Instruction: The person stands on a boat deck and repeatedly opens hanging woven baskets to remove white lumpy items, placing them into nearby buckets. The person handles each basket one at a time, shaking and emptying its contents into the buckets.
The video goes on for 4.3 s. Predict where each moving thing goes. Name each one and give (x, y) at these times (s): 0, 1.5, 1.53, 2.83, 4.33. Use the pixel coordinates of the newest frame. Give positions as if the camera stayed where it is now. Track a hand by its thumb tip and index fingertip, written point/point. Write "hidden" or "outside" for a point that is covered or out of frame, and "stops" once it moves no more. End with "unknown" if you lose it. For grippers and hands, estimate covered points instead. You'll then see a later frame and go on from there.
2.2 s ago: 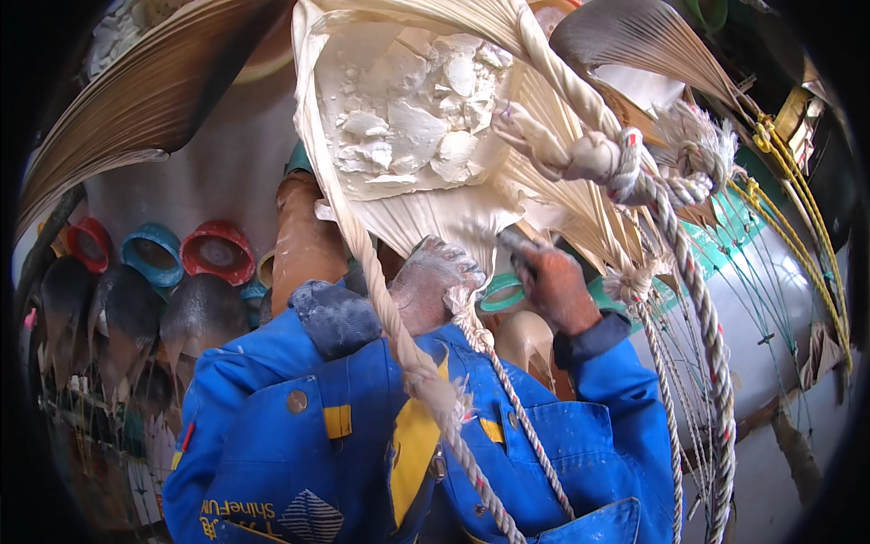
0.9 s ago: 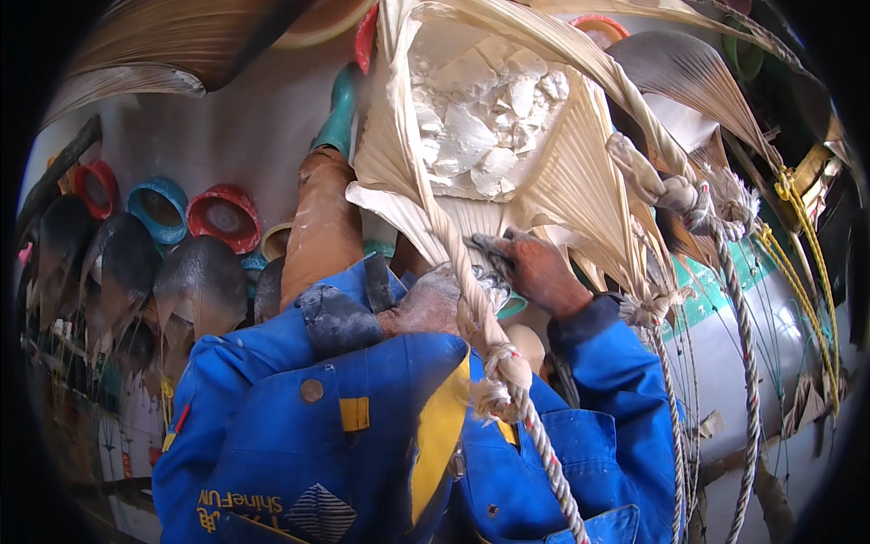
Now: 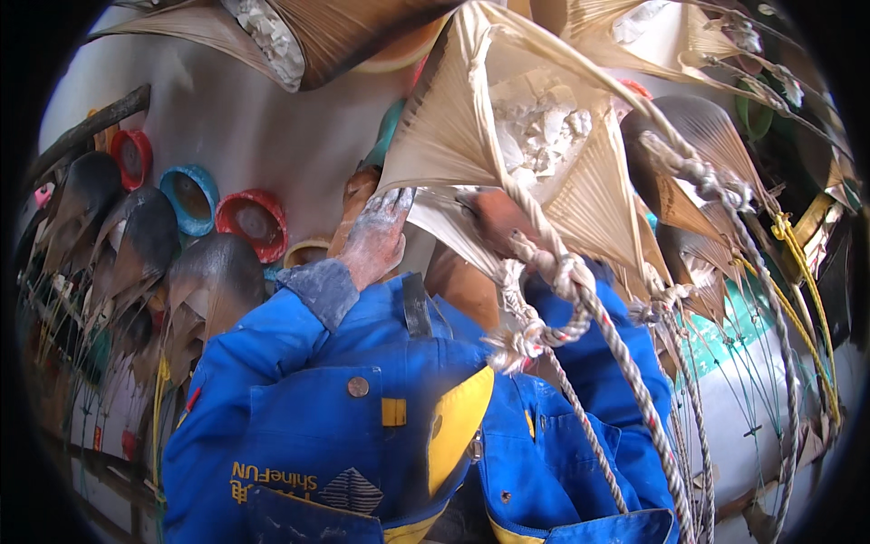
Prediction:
dark metal scraper knife: (465, 203) (586, 230) (590, 231) (569, 143) (410, 227)
cream cloth sling of white lumps: (517, 150) (522, 152) (521, 151) (484, 111) (479, 147)
left hand: (401, 230)/(405, 190) (471, 208)/(473, 196) (477, 209)/(481, 196) (476, 253)/(482, 218) (352, 251)/(349, 221)
right hand: (474, 221)/(476, 212) (568, 262)/(569, 243) (569, 261)/(570, 243) (555, 156)/(518, 144) (444, 235)/(435, 218)

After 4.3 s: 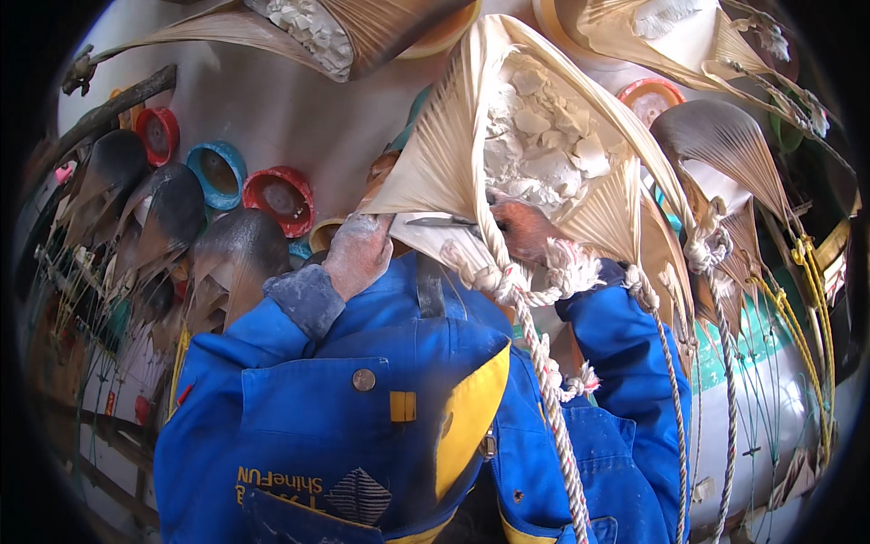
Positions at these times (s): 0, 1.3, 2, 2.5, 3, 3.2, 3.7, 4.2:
dark metal scraper knife: (446, 223) hidden hidden (489, 201) (522, 216) (522, 239) (556, 237) (540, 252)
left hand: (388, 243)/(386, 214) (394, 234)/(387, 204) (468, 278)/(471, 276) (467, 286)/(464, 277) (470, 298)/(499, 273) (469, 285)/(502, 266) (493, 290)/(525, 265) (516, 296)/(539, 269)
right hand: (478, 234)/(470, 216) (496, 221)/(496, 203) (506, 218)/(506, 216) (519, 219)/(513, 216) (544, 241)/(543, 242) (538, 258)/(538, 258) (575, 259)/(572, 253) (548, 276)/(538, 240)

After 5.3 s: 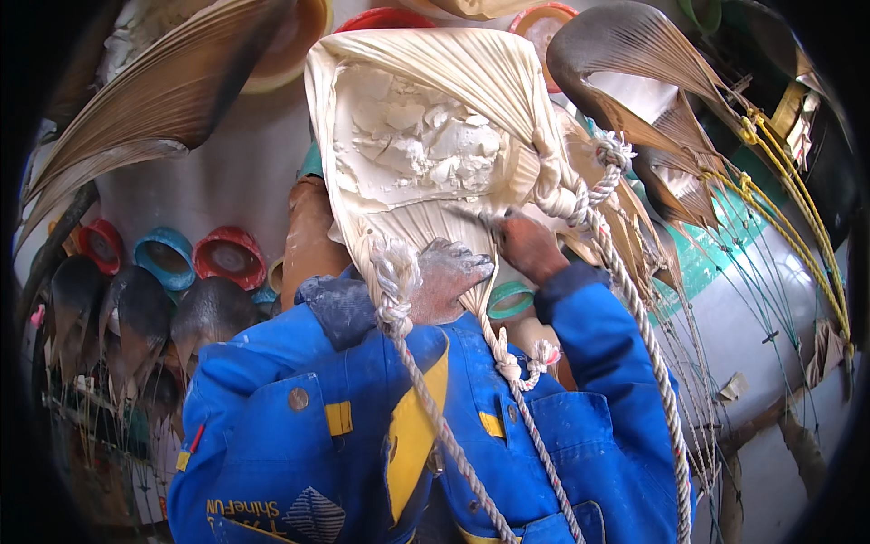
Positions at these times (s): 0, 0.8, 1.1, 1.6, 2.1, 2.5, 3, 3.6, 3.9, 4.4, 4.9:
dark metal scraper knife: (476, 216) (500, 222) (496, 231) (516, 209) (498, 207) (455, 258) (458, 253) (485, 206) (461, 148) (517, 135) (512, 144)
left hand: (457, 299)/(483, 270) (454, 306)/(483, 275) (456, 309)/(482, 277) (468, 304)/(490, 270) (469, 298)/(492, 267) (450, 309)/(479, 280) (464, 312)/(487, 284) (443, 298)/(481, 269) (450, 208)/(480, 176) (428, 111)/(451, 68) (466, 146)/(484, 113)
right hand: (500, 235)/(490, 224) (517, 238)/(515, 232) (519, 255)/(512, 242) (534, 229)/(534, 230) (518, 226)/(516, 223) (496, 273)/(474, 254) (508, 255)/(489, 241) (497, 228)/(496, 208) (478, 200)/(492, 178) (518, 175)/(532, 157) (508, 192)/(513, 173)

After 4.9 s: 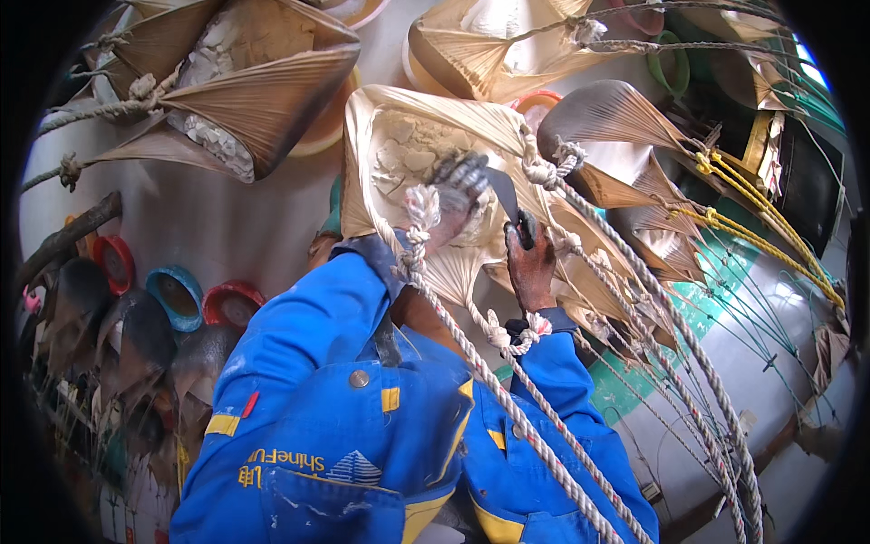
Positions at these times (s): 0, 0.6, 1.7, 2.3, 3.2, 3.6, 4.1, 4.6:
dark metal scraper knife: (508, 201) (512, 194) (519, 200) (511, 192) (482, 349) (426, 251) (393, 268) (364, 282)
cream cloth sling of white lumps: (438, 184) (438, 184) (438, 184) (436, 181) (409, 190) (430, 189) (417, 191) (407, 192)
left hand: (472, 204)/(486, 176) (437, 159)/(422, 122) (447, 172)/(429, 135) (425, 260)/(438, 249) (386, 306)/(389, 292) (352, 276)/(359, 253) (324, 290)/(332, 265) (321, 297)/(318, 278)
right hand: (506, 241)/(510, 226) (513, 235)/(517, 217) (521, 230)/(530, 215) (509, 227)/(519, 211) (486, 363)/(484, 346) (431, 273)/(427, 256) (421, 275)/(421, 262) (419, 284)/(420, 269)

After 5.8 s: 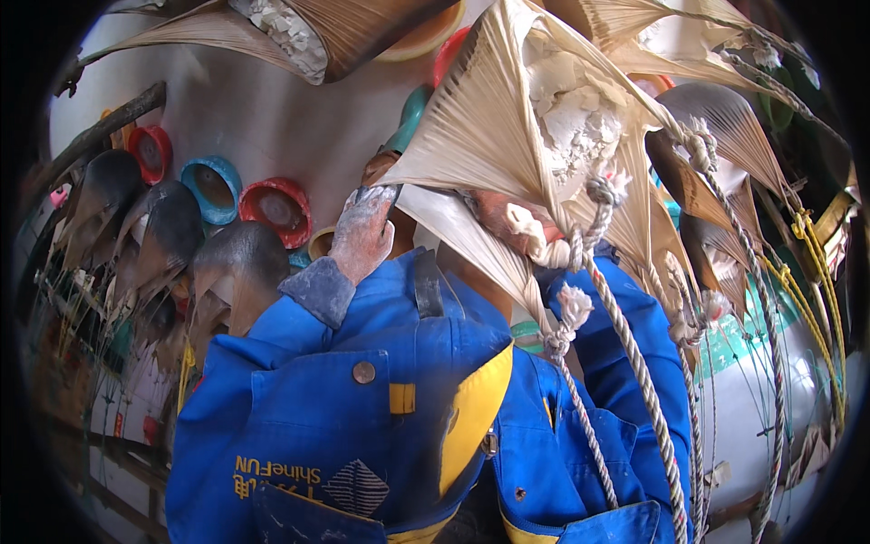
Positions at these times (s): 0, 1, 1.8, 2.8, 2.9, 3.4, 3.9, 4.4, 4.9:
dark metal scraper knife: (466, 199) (472, 219) hidden (467, 218) (460, 200) (514, 261) (526, 275) (523, 263) (539, 265)
cream cloth sling of white lumps: (533, 143) (558, 133) (554, 140) (543, 150) (546, 148) (547, 149) (561, 134) (562, 142) (558, 152)
left hand: (388, 223)/(387, 194) (483, 286)/(492, 275) (487, 295)/(493, 280) (487, 304)/(501, 283) (490, 300)/(506, 278) (490, 306)/(508, 292) (489, 309)/(526, 293) (495, 310)/(532, 297) (499, 317)/(534, 299)
right hand: (492, 226)/(496, 213) (502, 238)/(499, 233) (519, 230)/(514, 228) (500, 234)/(499, 230) (486, 218)/(482, 210) (537, 285)/(520, 260) (542, 292)/(533, 270) (545, 284)/(542, 280) (554, 292)/(555, 285)

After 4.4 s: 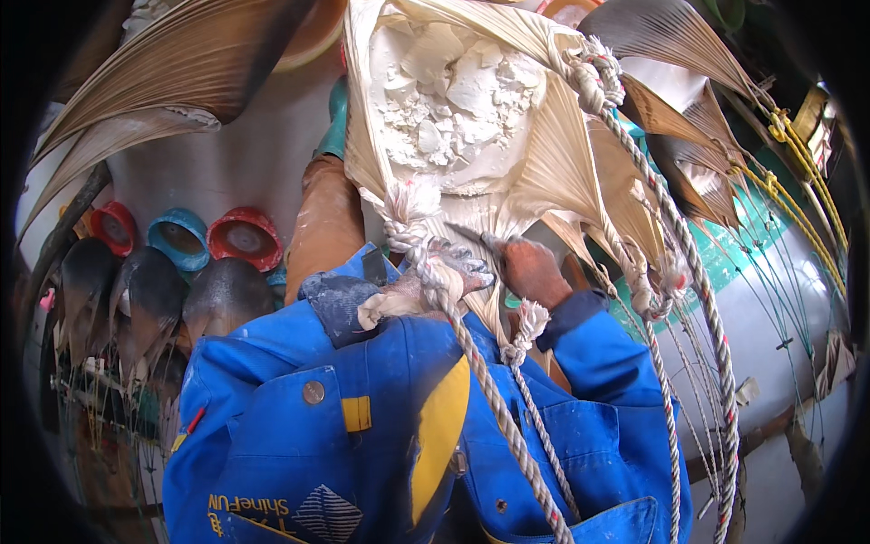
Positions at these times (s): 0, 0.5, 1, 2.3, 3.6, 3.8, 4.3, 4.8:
dark metal scraper knife: (476, 238) (495, 234) hidden (500, 229) (507, 157) (506, 128) (495, 107) (517, 118)
cream cloth sling of white lumps: (455, 116) (450, 138) (444, 156) (470, 138) (506, 107) stops
left hand: (454, 298)/(489, 276) (463, 301)/(494, 275) (477, 291)/(499, 268) (469, 292)/(487, 276) (476, 232)/(496, 204) (478, 190)/(508, 161) (489, 167)/(516, 130) (458, 120)/(449, 75)
right hand: (503, 255)/(500, 251) (517, 259)/(517, 251) (521, 255)/(516, 249) (519, 246)/(515, 236) (521, 190)/(526, 172) (510, 166)/(517, 148) (499, 160)/(515, 144) (515, 154)/(522, 142)

